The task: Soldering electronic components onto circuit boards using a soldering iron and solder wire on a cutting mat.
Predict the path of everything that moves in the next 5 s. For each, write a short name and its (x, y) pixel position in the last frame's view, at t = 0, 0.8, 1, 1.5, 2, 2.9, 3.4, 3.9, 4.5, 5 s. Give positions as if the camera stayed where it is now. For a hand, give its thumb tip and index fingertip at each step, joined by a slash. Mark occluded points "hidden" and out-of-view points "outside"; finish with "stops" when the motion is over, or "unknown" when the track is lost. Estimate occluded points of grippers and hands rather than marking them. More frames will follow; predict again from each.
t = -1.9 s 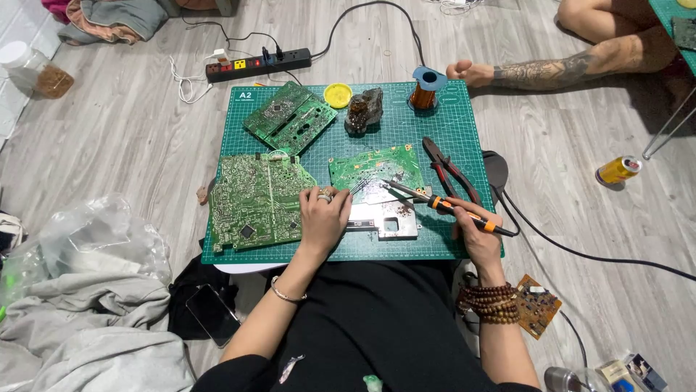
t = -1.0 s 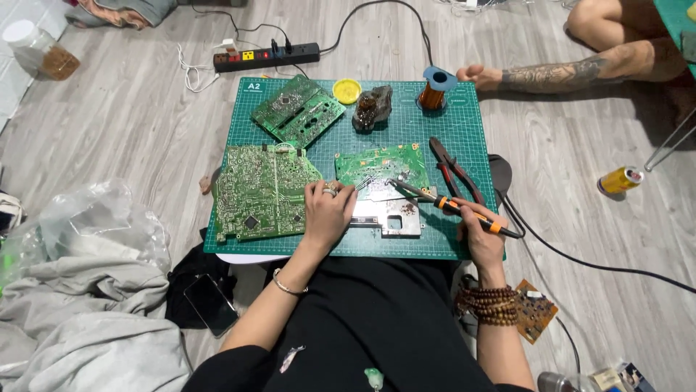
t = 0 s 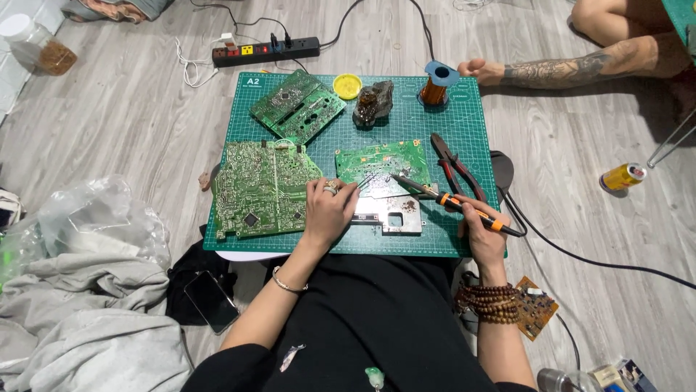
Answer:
right hand: (464, 204)/(456, 196) (462, 205)/(454, 197) (465, 203)/(456, 197) (467, 205)/(457, 200) (465, 204)/(456, 201) (463, 204)/(453, 199) (467, 203)/(455, 197) (471, 193)/(457, 191) (465, 186)/(452, 185) (456, 187)/(445, 186)

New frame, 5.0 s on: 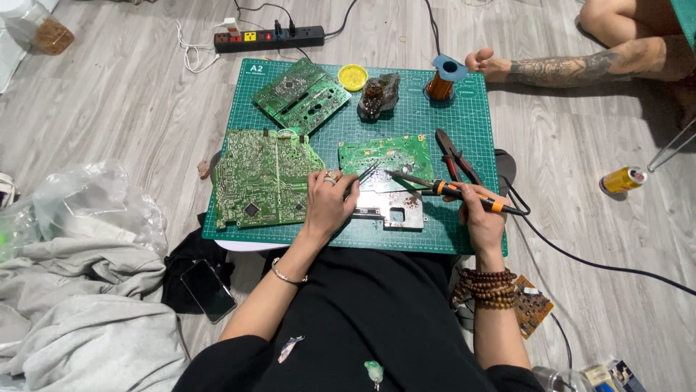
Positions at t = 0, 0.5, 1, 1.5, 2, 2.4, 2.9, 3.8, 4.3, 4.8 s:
orange and black soldering iron: (451, 191) (460, 193) (459, 192) (462, 196) stops
right hand: (463, 185)/(451, 183) (474, 187)/(460, 185) (475, 187)/(462, 184) (477, 192)/(464, 189) (480, 197)/(465, 193) (481, 196)/(466, 193) (478, 199)/(465, 196) (482, 196)/(469, 193) stops

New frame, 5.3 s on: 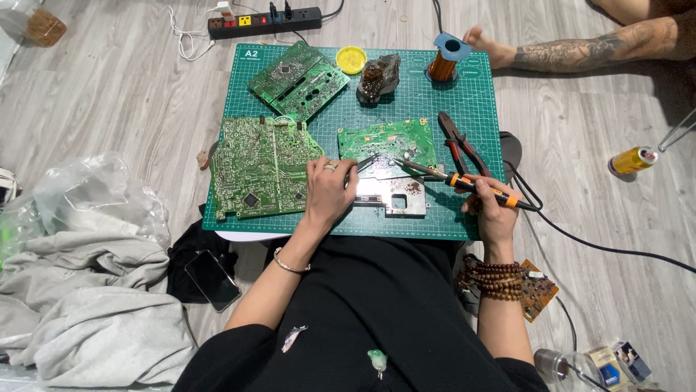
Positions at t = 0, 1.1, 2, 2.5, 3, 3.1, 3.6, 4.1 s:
right hand: (480, 179)/(469, 174) (475, 181)/(465, 174) (475, 180)/(465, 173) (473, 182)/(465, 173) (465, 186)/(462, 174) (464, 186)/(462, 174) (479, 180)/(471, 175) (476, 182)/(468, 176)

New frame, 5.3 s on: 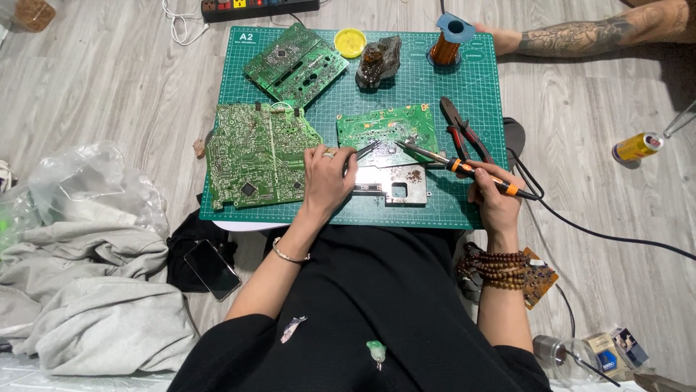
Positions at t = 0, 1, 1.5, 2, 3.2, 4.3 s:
right hand: (479, 169)/(472, 162) (465, 176)/(460, 167) (475, 173)/(468, 164) stops

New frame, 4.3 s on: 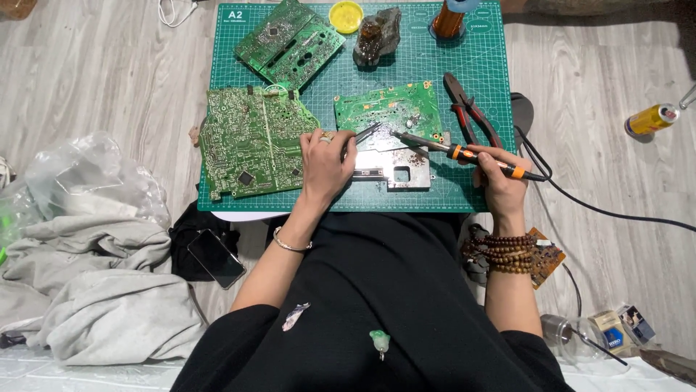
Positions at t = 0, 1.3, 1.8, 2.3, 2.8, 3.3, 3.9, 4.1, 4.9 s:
right hand: (482, 153)/(472, 148) (487, 154)/(477, 149) (493, 153)/(483, 150) (498, 151)/(486, 148) (483, 153)/(473, 147) (485, 152)/(475, 147) (487, 153)/(478, 147) (489, 152)/(480, 146) (474, 157)/(465, 149)

